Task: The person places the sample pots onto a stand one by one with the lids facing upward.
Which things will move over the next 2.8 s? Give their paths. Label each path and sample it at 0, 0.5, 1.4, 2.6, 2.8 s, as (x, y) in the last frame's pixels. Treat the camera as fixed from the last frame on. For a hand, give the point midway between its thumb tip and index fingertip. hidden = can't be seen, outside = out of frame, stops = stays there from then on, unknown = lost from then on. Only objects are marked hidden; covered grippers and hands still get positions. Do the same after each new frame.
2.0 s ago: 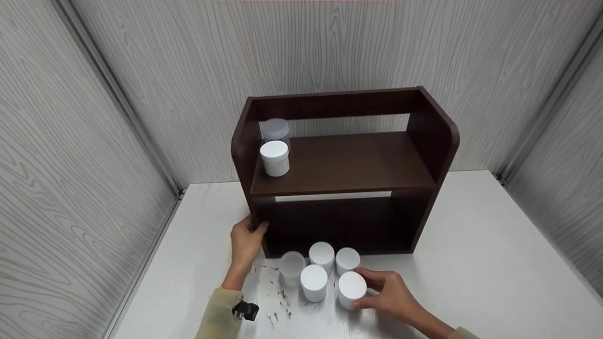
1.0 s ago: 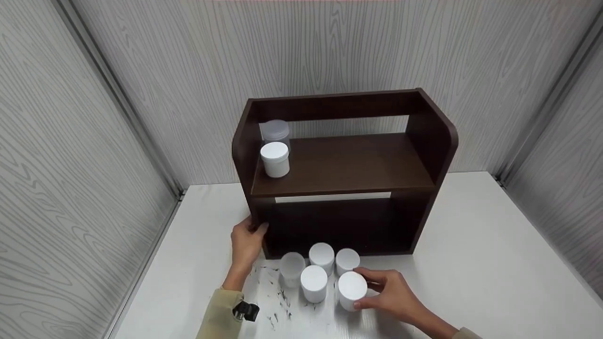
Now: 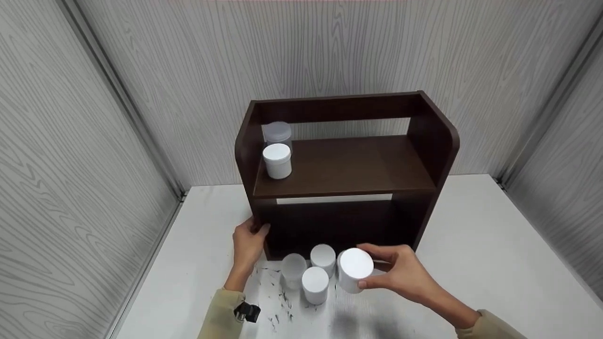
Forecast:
white sample pot with lid: (355, 269) (355, 250) (344, 201) (326, 154) (323, 148)
right hand: (354, 260) (354, 239) (342, 191) (322, 140) (318, 135)

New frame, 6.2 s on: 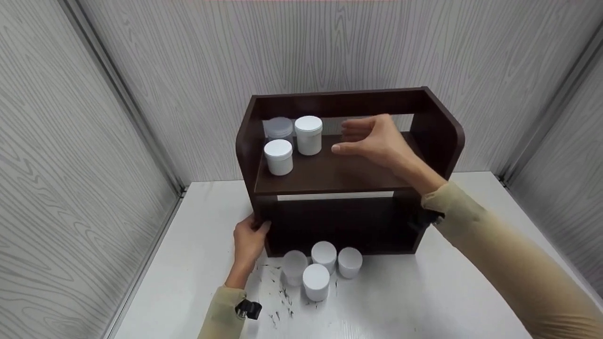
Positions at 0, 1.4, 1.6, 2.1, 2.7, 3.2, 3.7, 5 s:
right hand: (333, 131) (377, 247) (378, 254) (372, 265) (365, 262) (359, 258) (353, 254) (348, 255)

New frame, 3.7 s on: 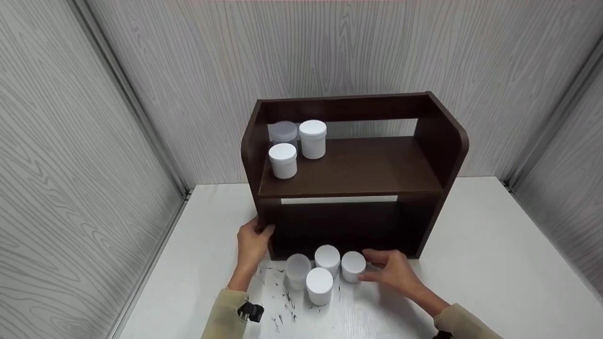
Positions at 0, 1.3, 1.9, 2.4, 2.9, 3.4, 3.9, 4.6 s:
short white sample pot with lid: (353, 266) (353, 267) (353, 268) (354, 270) (359, 271) (362, 260) (359, 247) (353, 210)
right hand: (356, 258) (352, 259) (351, 260) (351, 262) (356, 261) (359, 251) (356, 237) (350, 200)

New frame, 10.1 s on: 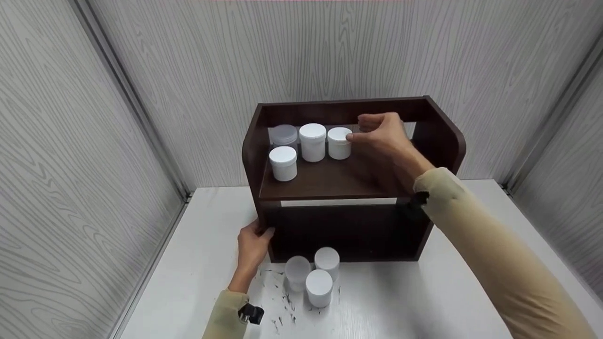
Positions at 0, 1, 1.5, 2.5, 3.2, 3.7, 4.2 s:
right hand: (349, 123) (394, 202) (404, 250) (403, 267) (397, 272) (387, 272) (375, 267)

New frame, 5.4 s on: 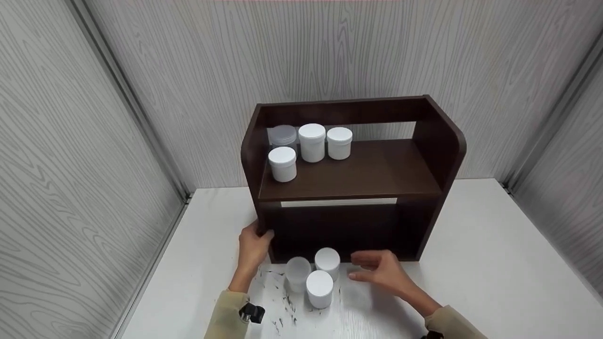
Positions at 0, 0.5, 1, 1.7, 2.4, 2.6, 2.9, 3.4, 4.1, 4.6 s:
white sample pot with lid: (327, 263) (327, 263) (327, 263) (327, 263) (331, 265) (331, 265) (334, 267) (335, 268) (346, 274) (355, 279)
right hand: (347, 260) (338, 255) (333, 253) (326, 254) (328, 255) (329, 256) (331, 257) (332, 259) (343, 264) (352, 268)

